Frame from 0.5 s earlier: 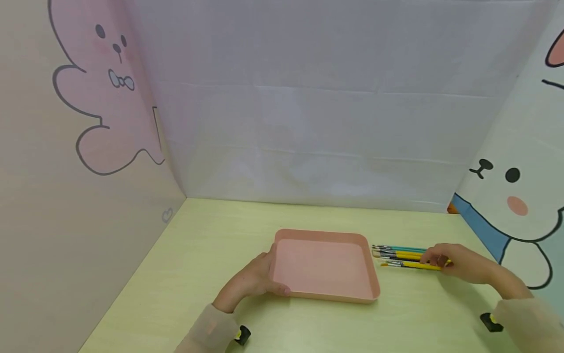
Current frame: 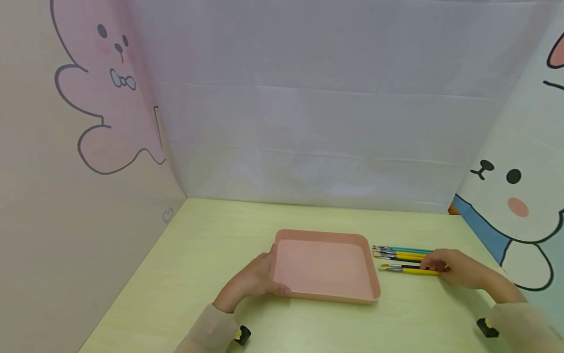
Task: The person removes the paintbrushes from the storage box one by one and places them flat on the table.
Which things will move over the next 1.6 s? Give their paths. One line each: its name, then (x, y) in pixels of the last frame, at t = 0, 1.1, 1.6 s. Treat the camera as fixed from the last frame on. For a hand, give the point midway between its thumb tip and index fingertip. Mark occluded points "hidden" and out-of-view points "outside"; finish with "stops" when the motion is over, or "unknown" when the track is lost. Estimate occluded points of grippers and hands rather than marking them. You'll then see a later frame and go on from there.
right hand: (429, 273) (425, 269) (416, 266)

